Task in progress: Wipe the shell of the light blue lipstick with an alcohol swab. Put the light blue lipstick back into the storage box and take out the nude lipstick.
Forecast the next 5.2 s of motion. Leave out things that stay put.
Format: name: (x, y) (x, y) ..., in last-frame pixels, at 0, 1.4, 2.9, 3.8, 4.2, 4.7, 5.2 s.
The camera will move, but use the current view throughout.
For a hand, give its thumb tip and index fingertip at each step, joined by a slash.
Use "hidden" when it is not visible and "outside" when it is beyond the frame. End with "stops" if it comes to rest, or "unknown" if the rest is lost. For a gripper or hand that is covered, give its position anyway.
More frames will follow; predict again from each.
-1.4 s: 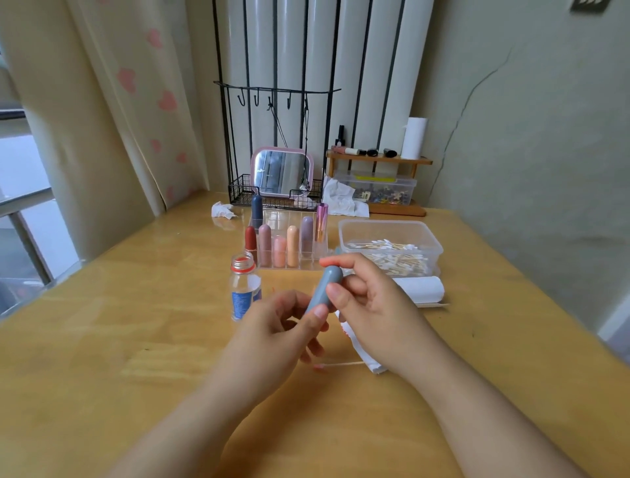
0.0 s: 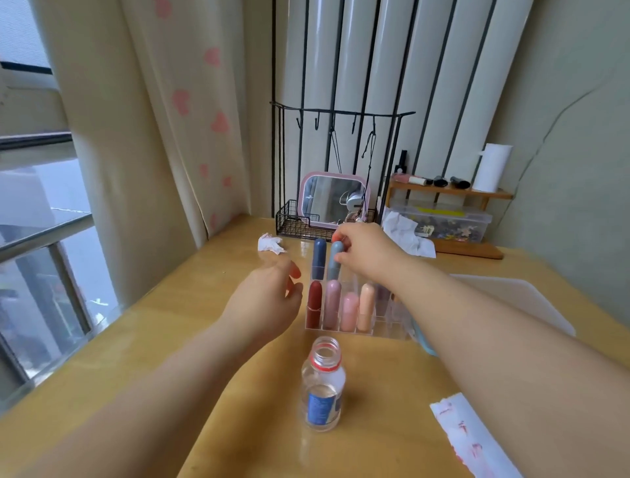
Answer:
light blue lipstick: (335, 260) (377, 290) stops
nude lipstick tube: (365, 312) (466, 425) (520, 466) (519, 456) (522, 446) (435, 403) (475, 414)
nude lipstick cap: (367, 296) (511, 425) hidden hidden hidden outside hidden
white tissue with red stains: (472, 442) (472, 442) (472, 442) (472, 442) (472, 442) (462, 435) (499, 373)
left hand: (299, 276)/(300, 266) (518, 475)/(485, 461) outside outside outside (482, 461)/(481, 470) outside/(522, 476)
right hand: (338, 252)/(331, 242) (531, 423)/(529, 424) outside/(572, 464) outside/(546, 468) outside/(535, 468) (492, 463)/outside (521, 422)/(548, 441)

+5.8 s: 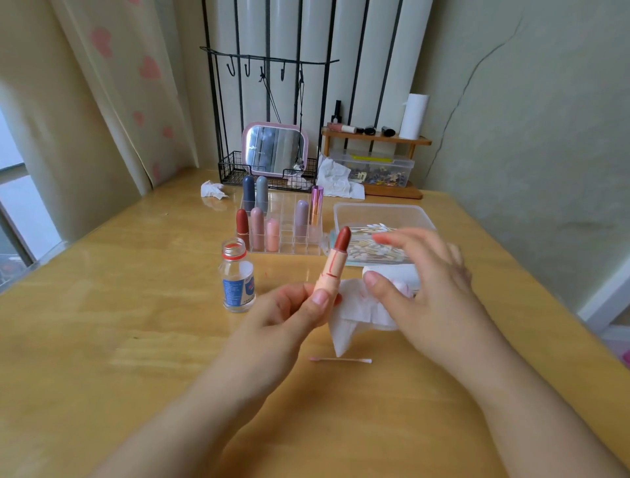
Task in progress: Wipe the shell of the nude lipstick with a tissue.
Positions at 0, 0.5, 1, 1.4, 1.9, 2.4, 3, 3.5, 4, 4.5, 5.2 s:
nude lipstick tube: (331, 274) (340, 290) (337, 282) (346, 269) (338, 282) (352, 265) (354, 261) (355, 260) (357, 255) (352, 260) (351, 263)
white tissue with red stains: (366, 306) (380, 332) (382, 319) (311, 285) (351, 321) (322, 305) (322, 301) (327, 295) (327, 293) (329, 299) (331, 313)
left hand: (327, 294)/(347, 310) (339, 304)/(343, 305) (344, 294)/(344, 302) (334, 305)/(343, 323) (354, 311)/(348, 308) (357, 316)/(361, 317) (353, 318)/(352, 290) (345, 316)/(332, 283) (349, 314)/(326, 286) (345, 314)/(331, 283) (331, 300)/(347, 304)
right hand: (357, 274)/(367, 249) (359, 281)/(346, 273) (357, 293)/(368, 285) (349, 294)/(338, 275) (351, 264)/(337, 275) (357, 273)/(333, 277) (354, 265)/(336, 270) (372, 259)/(340, 262) stops

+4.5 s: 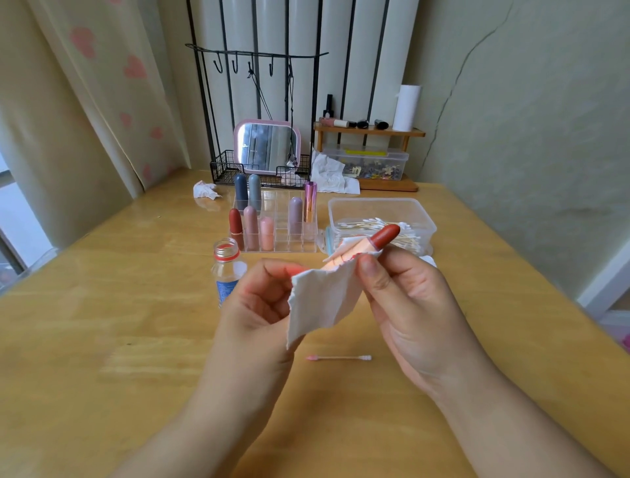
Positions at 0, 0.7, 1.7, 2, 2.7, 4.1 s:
nude lipstick tube: (345, 256) (346, 259) (347, 259) (345, 259) (346, 261) (312, 276)
white tissue with red stains: (323, 297) (325, 312) (321, 307) (317, 309) (316, 311) (353, 308)
left hand: (340, 312)/(325, 280) (326, 298)/(342, 302) (342, 304)/(333, 294) (339, 316)/(326, 296) (327, 304)/(326, 290) (318, 304)/(320, 294)
right hand: (366, 255)/(334, 256) (362, 254)/(336, 256) (360, 259)/(329, 258) (346, 259)/(324, 261) (355, 261)/(325, 257) (357, 275)/(357, 289)

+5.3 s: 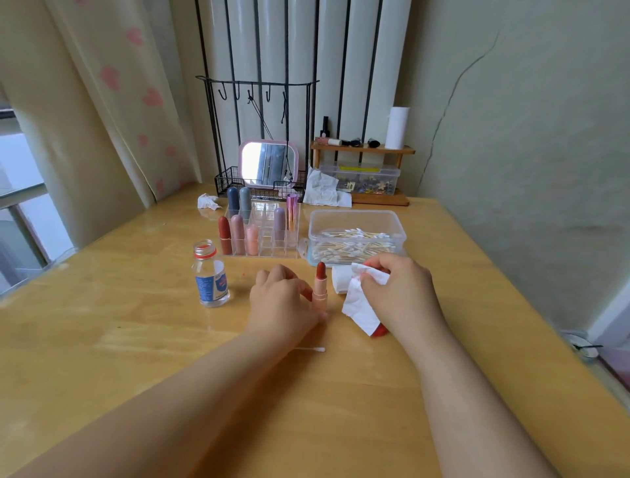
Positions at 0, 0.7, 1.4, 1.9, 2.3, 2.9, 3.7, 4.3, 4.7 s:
nude lipstick cap: hidden (286, 299) (270, 276) (275, 297) (275, 300) (273, 304) (281, 313) (269, 307) (269, 318)
white tissue with red stains: (362, 299) (363, 301) (335, 326) (314, 318) (315, 323) (290, 339) (296, 353) (363, 321) (372, 377)
left hand: (328, 307)/(313, 285) (287, 287)/(285, 269) (274, 272)/(279, 272) (282, 290)/(291, 296) (277, 299)/(294, 302) (267, 295)/(280, 303) (288, 329)/(286, 312) (267, 309)/(268, 296) (268, 311)/(268, 292)
right hand: (370, 273)/(359, 270) (369, 273)/(359, 271) (309, 295)/(309, 297) (310, 296)/(304, 295) (306, 302)/(296, 295) (286, 303)/(281, 302) (282, 321)/(304, 316) (354, 317)/(350, 321) (302, 378)/(302, 370)

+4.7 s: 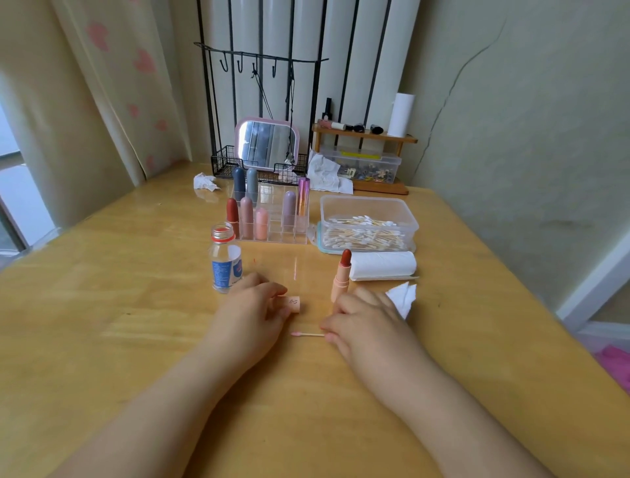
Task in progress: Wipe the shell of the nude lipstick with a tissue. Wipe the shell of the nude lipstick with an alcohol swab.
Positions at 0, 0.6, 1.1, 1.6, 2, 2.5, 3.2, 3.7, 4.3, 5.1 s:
nude lipstick tube: (342, 279) (342, 279) (342, 279) (342, 279) (342, 279) (332, 263) (317, 246) (328, 252) (339, 262) (349, 265)
nude lipstick cap: (289, 305) hidden hidden hidden hidden hidden hidden hidden (286, 289) (286, 289)
cotton swab with pink-stained tip: (319, 335) (343, 295) (344, 300) (354, 291) (397, 271) (413, 256) (367, 218) (382, 234) (381, 237) (395, 238)
left hand: (289, 298)/(287, 279) (323, 298)/(328, 312) (326, 303)/(322, 313) (324, 296)/(329, 306) (339, 289)/(323, 264) (345, 270)/(333, 269) (316, 261)/(345, 261) (328, 265)/(354, 266) (342, 284)/(349, 278) (348, 289)/(368, 284)
right hand: (327, 364)/(329, 357) (338, 302)/(339, 306) (339, 309)/(341, 303) (341, 296)/(336, 295) (382, 270)/(379, 271) (398, 258)/(388, 260) (374, 234)/(363, 224) (390, 251)/(372, 246) (384, 249)/(368, 241) (400, 251)/(384, 250)

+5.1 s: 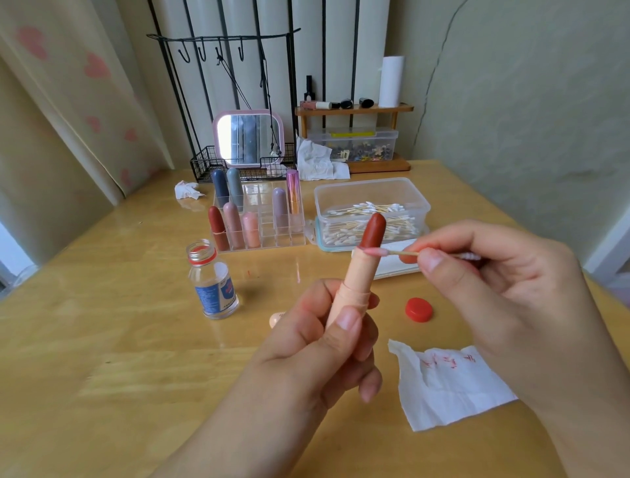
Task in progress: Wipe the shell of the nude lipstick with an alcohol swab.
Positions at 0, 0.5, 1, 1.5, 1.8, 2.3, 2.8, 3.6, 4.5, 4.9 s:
left hand: (359, 319)/(385, 307) (368, 311)/(402, 307) (366, 306)/(399, 301) (366, 305)/(394, 300) (363, 300)/(406, 302) (364, 305)/(378, 300) (361, 301)/(402, 298) (360, 300)/(400, 299) (356, 295)/(398, 297) (349, 311)/(385, 324)
right hand: (425, 261)/(400, 259) (435, 258)/(409, 262) (426, 262)/(400, 267) (422, 262)/(392, 267) (430, 261)/(401, 264) (413, 265)/(388, 269) (422, 260)/(397, 263) (416, 258)/(392, 262) (429, 259)/(400, 261) (429, 256)/(403, 263)

